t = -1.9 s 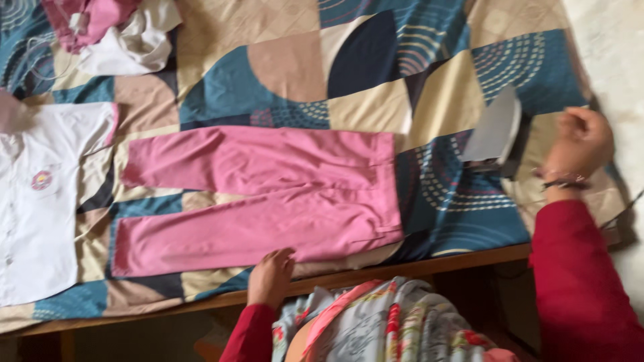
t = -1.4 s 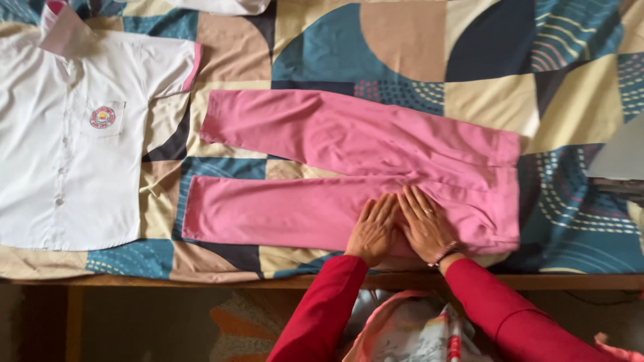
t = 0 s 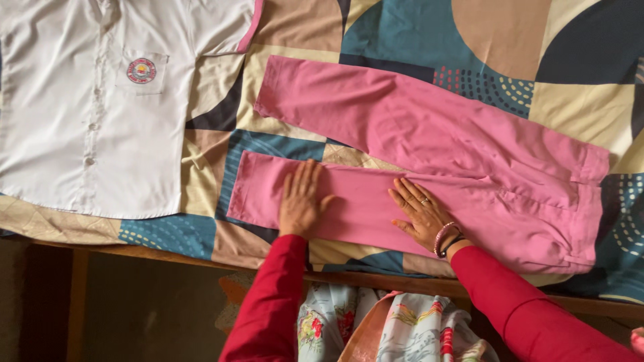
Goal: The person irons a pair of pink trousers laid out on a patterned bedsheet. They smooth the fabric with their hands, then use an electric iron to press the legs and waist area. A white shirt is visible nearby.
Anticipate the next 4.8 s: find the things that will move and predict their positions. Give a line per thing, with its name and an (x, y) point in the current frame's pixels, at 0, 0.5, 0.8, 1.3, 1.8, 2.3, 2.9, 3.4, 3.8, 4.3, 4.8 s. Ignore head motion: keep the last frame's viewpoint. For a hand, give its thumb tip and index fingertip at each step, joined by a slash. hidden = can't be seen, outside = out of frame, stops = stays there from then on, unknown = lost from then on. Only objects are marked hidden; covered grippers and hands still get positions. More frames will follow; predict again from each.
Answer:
left hand: (334, 196)/(315, 162) (333, 206)/(338, 176) (309, 195)/(282, 165) (342, 205)/(337, 175) (283, 170)/(256, 147) (321, 192)/(301, 166) (319, 188)/(298, 163) (376, 214)/(383, 191) (408, 234)/(412, 200) (404, 234)/(408, 202) (448, 239)/(454, 212)
right hand: (394, 222)/(392, 188) (386, 216)/(369, 196) (373, 219)/(362, 192) (360, 222)/(351, 200) (349, 228)/(338, 194) (347, 219)/(335, 196) (460, 217)/(465, 184) (414, 234)/(423, 201) (467, 233)/(485, 200) (517, 239)/(533, 208) (455, 241)/(458, 205)

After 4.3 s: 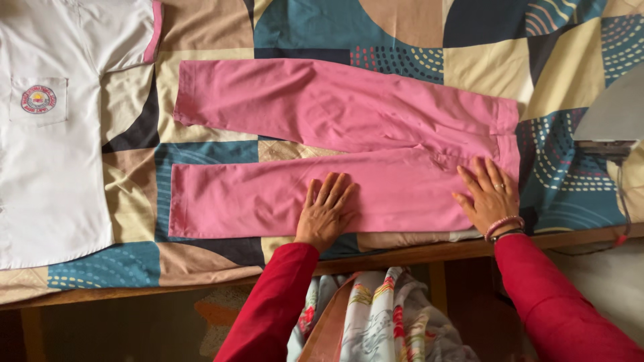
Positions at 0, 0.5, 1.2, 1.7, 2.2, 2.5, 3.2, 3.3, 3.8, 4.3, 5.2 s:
left hand: (354, 213)/(351, 182) (396, 209)/(396, 182) (317, 196)/(310, 165) (344, 186)/(319, 156) (300, 183)/(273, 150) (269, 173)/(236, 146) (288, 188)/(254, 164) (263, 184)/(225, 162) (288, 189)/(263, 168) (195, 177)/(157, 164) (191, 168)/(168, 165)
right hand: (455, 195)/(463, 163) (403, 209)/(398, 175) (410, 179)/(387, 169) (372, 196)/(353, 173) (368, 196)/(349, 173) (369, 195)/(349, 172) (369, 195)/(350, 173) (368, 195)/(349, 173) (352, 198)/(336, 176) (308, 201)/(287, 179) (314, 169)/(303, 145)

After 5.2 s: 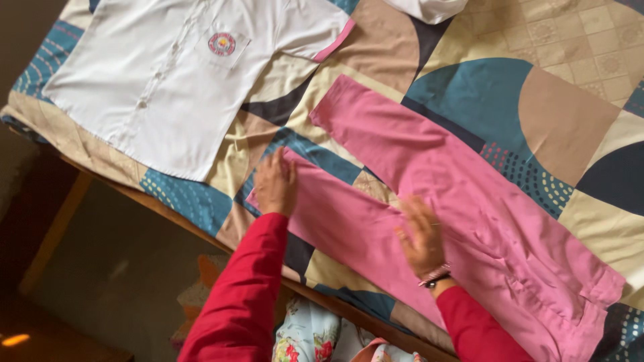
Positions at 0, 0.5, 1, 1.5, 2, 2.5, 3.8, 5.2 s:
left hand: (293, 161)/(278, 148) (321, 110)/(315, 119) (301, 121)/(298, 115) (319, 101)/(315, 89) (321, 99)/(311, 105) (330, 89)/(326, 75) (393, 183)/(405, 168) (383, 127)/(375, 99)
right hand: (396, 227)/(400, 201) (441, 218)/(451, 193) (441, 217)/(452, 192) (441, 217)/(451, 193) (441, 217)/(451, 193) (443, 215)/(452, 194) (421, 156)/(405, 144) (449, 194)/(460, 169)

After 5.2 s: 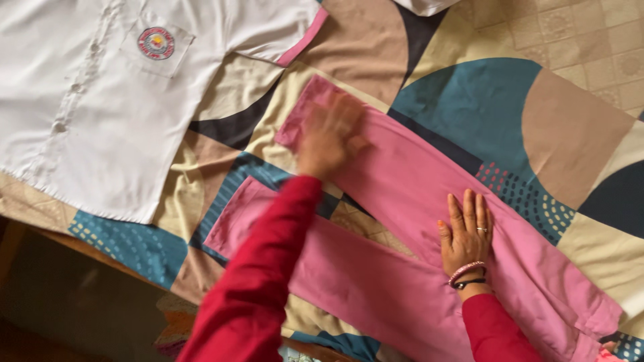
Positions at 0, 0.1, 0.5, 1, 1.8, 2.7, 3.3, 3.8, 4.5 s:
left hand: (364, 143)/(354, 108) (343, 111)/(323, 76) (367, 187)/(385, 157) (382, 177)/(384, 146) (366, 181)/(376, 145) (491, 284)/(510, 259) (493, 289)/(502, 262) (438, 226)/(450, 198) (390, 146)/(385, 114)
right hand: (439, 221)/(452, 193) (439, 221)/(451, 193) (402, 201)/(404, 173) (384, 164)/(379, 144) (403, 211)/(424, 175) (564, 262)/(573, 263) (519, 281)/(521, 260) (492, 267)/(520, 233) (453, 241)/(469, 205)

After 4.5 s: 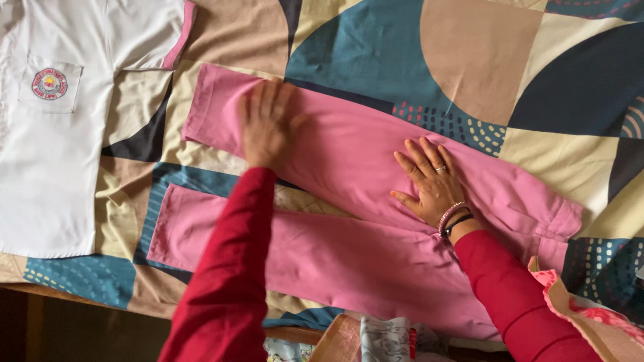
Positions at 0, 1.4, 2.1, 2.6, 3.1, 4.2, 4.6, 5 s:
pink trousers: (387, 216) (387, 216) (387, 216) (373, 214) (367, 213) (358, 209) stops
left hand: (303, 117)/(287, 87) (305, 148)/(297, 109) (152, 110)/(138, 107) (183, 117)/(186, 124) (182, 117)/(188, 126) (349, 180)/(350, 140) (254, 98)/(232, 61) (275, 121)/(259, 88)
right hand: (392, 193)/(397, 153) (341, 180)/(335, 144) (328, 176)/(322, 142) (327, 176)/(322, 142) (327, 176)/(322, 142) (345, 180)/(343, 149) (326, 180)/(330, 134) (327, 180)/(329, 133)

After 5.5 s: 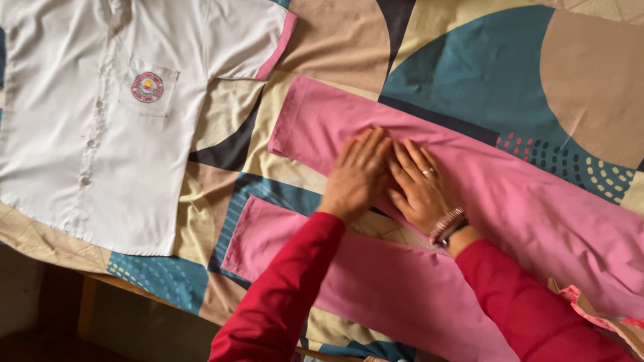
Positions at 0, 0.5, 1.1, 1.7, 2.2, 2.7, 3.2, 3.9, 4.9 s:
pink trousers: (453, 243) (453, 243) (471, 252) (467, 248) (460, 246) (460, 246) (460, 246) (450, 245) (512, 278)
left hand: (388, 177)/(387, 136) (305, 120)/(277, 85) (266, 133)/(269, 133) (270, 138)/(265, 131) (414, 186)/(420, 154) (335, 118)/(316, 80) (259, 114)/(248, 129) (261, 135)/(247, 118) (431, 281)/(423, 248)
right hand: (388, 190)/(388, 152) (379, 188)/(380, 149) (434, 226)/(440, 192) (431, 225)/(436, 191) (424, 184)/(419, 163) (393, 172)/(387, 133) (372, 199)/(370, 155) (363, 201)/(359, 161) (496, 309)/(519, 269)

